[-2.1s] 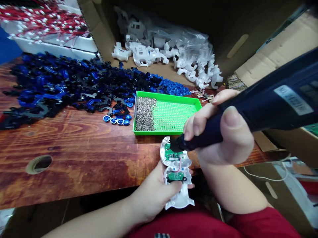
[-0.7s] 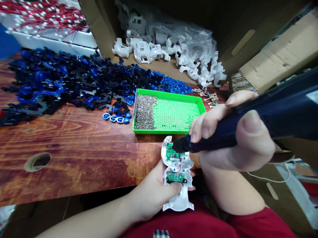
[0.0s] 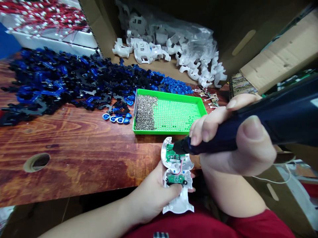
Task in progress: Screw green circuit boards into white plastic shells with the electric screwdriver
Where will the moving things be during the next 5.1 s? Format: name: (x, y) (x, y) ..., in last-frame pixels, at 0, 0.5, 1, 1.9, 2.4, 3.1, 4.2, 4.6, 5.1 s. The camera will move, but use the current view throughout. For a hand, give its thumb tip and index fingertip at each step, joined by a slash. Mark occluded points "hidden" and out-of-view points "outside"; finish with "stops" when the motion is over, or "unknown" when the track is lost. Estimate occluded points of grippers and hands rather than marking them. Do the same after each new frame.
dark blue electric screwdriver: (258, 123) (258, 122) (261, 119) (257, 123) (274, 133) (306, 134) hidden (275, 101) (222, 105)
white shell with green circuit boards: (177, 174) (177, 174) (178, 174) (177, 175) (176, 173) (177, 164) (177, 167) (175, 165) (176, 165)
left hand: (191, 187)/(184, 163) (192, 188)/(185, 163) (191, 187)/(185, 163) (192, 190)/(186, 164) (185, 179)/(184, 163) (181, 186)/(156, 151) (174, 176)/(173, 163) (172, 204)/(174, 163) (178, 195)/(177, 163)

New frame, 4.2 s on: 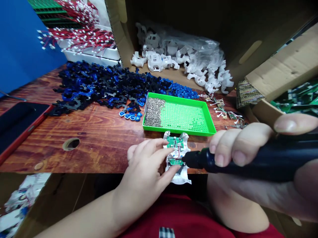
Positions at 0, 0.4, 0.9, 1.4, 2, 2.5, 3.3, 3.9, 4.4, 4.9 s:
dark blue electric screwdriver: (263, 161) (240, 98) (208, 102) (203, 102) (204, 98) (204, 93) (231, 88) (245, 86) (244, 76) (243, 78)
white shell with green circuit boards: (177, 158) (177, 158) (177, 159) (180, 159) (183, 159) (184, 159) (183, 158) stops
left hand: (174, 165)/(174, 154) (171, 192)/(175, 156) (177, 185)/(178, 157) (177, 182)/(180, 158) (182, 180)/(183, 158) (182, 181)/(183, 157) unknown

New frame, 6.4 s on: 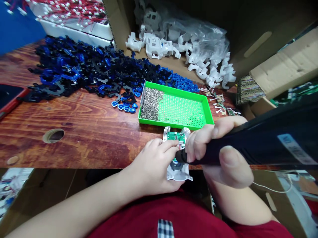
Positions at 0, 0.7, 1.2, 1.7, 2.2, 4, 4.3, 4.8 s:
dark blue electric screwdriver: (258, 142) (254, 148) (242, 154) (265, 133) (264, 67) (261, 149) (270, 151) (296, 157)
right hand: (220, 152)/(218, 140) (269, 154)/(260, 138) (291, 163)/(246, 146) (317, 116)/(293, 108) (232, 73)/(231, 75) (220, 158)/(211, 144) (217, 163)/(216, 146) outside

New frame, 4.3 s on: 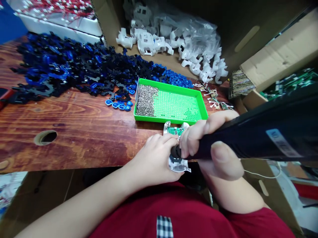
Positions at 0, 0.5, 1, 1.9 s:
dark blue electric screwdriver: (256, 134) (274, 141) (295, 96) (295, 96)
white shell with green circuit boards: (178, 147) (178, 147) (191, 161) (201, 173)
left hand: (183, 168)/(183, 150) (182, 171)/(182, 148) (195, 186)/(196, 149) (206, 200)/(207, 139)
right hand: (209, 149)/(208, 133) outside unknown

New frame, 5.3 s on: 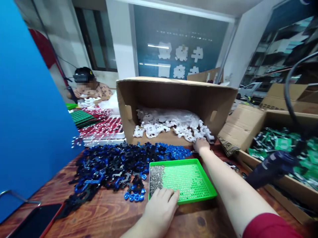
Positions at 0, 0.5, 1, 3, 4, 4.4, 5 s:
empty white plastic shell: hidden hidden (197, 137) outside (137, 234) stops
empty white plastic shell: hidden hidden hidden (200, 137) outside (168, 235) (168, 235)
empty white plastic shell: hidden hidden hidden hidden (197, 142) (198, 136) (198, 148)
left hand: (175, 203)/(180, 193) (175, 201)/(178, 186) (175, 202)/(178, 188) outside/(145, 231) outside/(167, 229) outside/(166, 230) outside/(166, 229)
right hand: (194, 143)/(197, 140) (192, 140)/(195, 138) (193, 130)/(193, 130) (204, 141)/(208, 138) (188, 153)/(186, 150) (191, 142)/(194, 140) (199, 148)/(200, 143)

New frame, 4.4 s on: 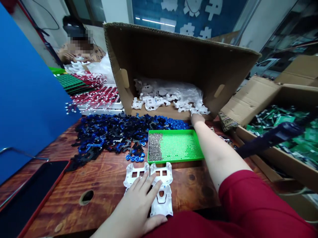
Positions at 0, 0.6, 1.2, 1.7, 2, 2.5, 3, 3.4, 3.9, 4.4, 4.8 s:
empty white plastic shell: (198, 110) (197, 121) (190, 184) (189, 188) (190, 186) (184, 185) stops
empty white plastic shell: hidden hidden (198, 121) (198, 121) (198, 121) (198, 121) (197, 116) (198, 114) (199, 132) (203, 181) (202, 181)
left hand: (163, 222)/(161, 182) (165, 222)/(162, 182) (167, 219)/(161, 180) (165, 218)/(162, 180) (166, 219)/(162, 179) (163, 220)/(161, 181) (163, 222)/(161, 181) (182, 220)/(186, 188) (184, 212)/(184, 189) (183, 216)/(183, 186) (181, 217)/(181, 184)
right hand: (190, 117)/(193, 115) (198, 121)/(199, 117) (217, 197)/(205, 199) (208, 178)/(201, 185) (193, 194)/(188, 177) (184, 192)/(181, 179) (190, 121)/(193, 118) (191, 122)/(194, 119) (209, 149)/(208, 146) (216, 210)/(211, 205) (218, 210)/(209, 200)

